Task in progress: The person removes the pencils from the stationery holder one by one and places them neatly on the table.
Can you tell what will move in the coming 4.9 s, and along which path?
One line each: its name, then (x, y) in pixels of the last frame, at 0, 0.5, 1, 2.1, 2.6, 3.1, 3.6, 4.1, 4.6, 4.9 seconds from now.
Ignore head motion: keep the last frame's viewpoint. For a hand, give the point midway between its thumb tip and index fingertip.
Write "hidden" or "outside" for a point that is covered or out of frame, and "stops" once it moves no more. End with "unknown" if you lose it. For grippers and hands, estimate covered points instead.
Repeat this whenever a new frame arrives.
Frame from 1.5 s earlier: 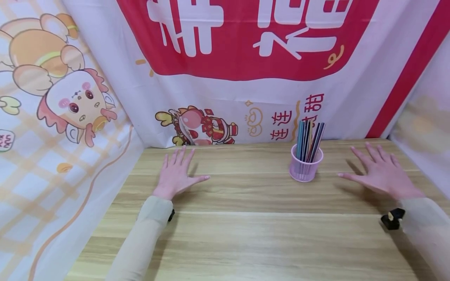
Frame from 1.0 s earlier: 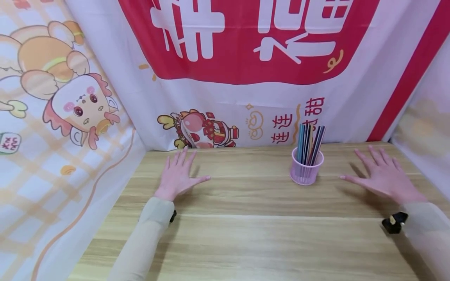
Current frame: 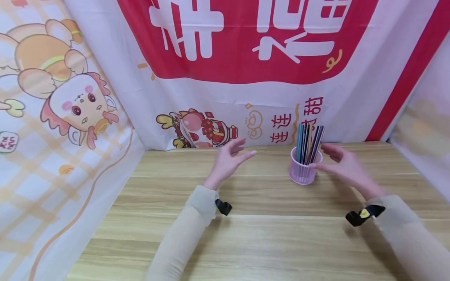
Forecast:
teal pencil: hidden hidden hidden hidden (296, 137) (285, 128) (272, 140) (273, 162) (276, 174) (275, 175)
left hand: (246, 144) (276, 144) (294, 141) (296, 143) (292, 132) (282, 122) (269, 134) (269, 151) (271, 163) (270, 165)

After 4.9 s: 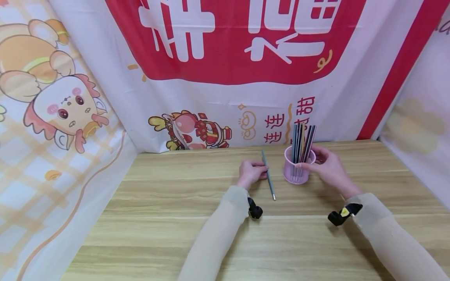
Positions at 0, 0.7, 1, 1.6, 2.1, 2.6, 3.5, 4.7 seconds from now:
left hand: (264, 165) (264, 168) (264, 169) (271, 152) (283, 143) (288, 143) (289, 142) (274, 122)

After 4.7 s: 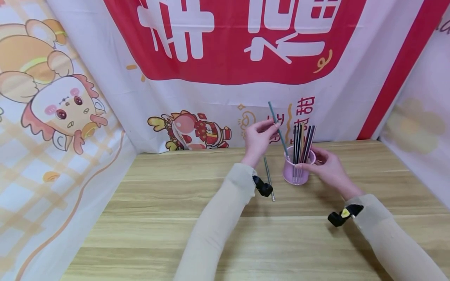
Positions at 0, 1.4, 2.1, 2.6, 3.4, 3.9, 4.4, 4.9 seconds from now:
teal pencil: (278, 130) (259, 166) (261, 175) (260, 178) (261, 179) (260, 179) (260, 173) (260, 173)
left hand: (274, 122) (254, 153) (255, 162) (255, 167) (256, 168) (256, 168) (257, 155) (276, 140)

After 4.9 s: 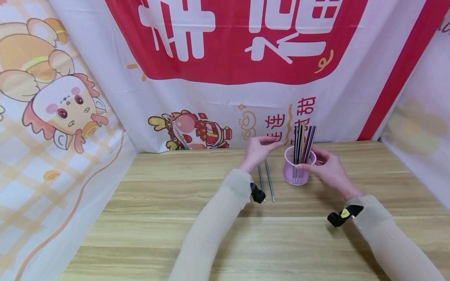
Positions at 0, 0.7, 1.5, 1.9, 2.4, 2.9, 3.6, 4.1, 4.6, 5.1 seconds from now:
black and gold pencil: hidden hidden hidden hidden (290, 137) (279, 123) (259, 136) (254, 165) (252, 175) (254, 176)
left hand: (277, 140) (291, 144) (293, 146) (292, 144) (285, 132) (274, 119) (254, 129) (252, 156) (249, 167) (250, 169)

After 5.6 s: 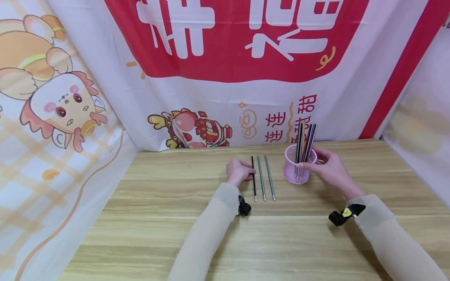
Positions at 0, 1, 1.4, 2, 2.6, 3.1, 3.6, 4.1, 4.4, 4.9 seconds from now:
black pencil: hidden hidden hidden hidden hidden (297, 143) (292, 136) (284, 126) (273, 126) (252, 146)
left hand: (250, 169) (250, 161) (269, 142) (292, 136) (295, 143) (295, 142) (290, 132) (281, 121) (270, 121) (249, 139)

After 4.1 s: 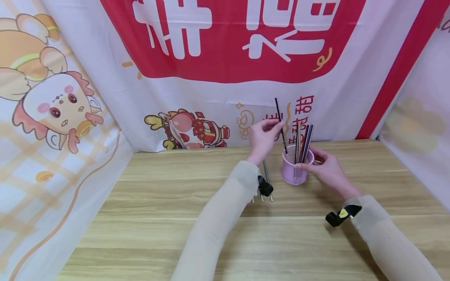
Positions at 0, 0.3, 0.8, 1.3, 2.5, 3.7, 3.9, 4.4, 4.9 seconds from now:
black pencil: (281, 126) (270, 127) (250, 147) (240, 171) (243, 180) stops
left hand: (278, 122) (268, 122) (247, 140) (238, 160) (240, 171) (239, 163) (242, 154) (257, 144) (280, 138)

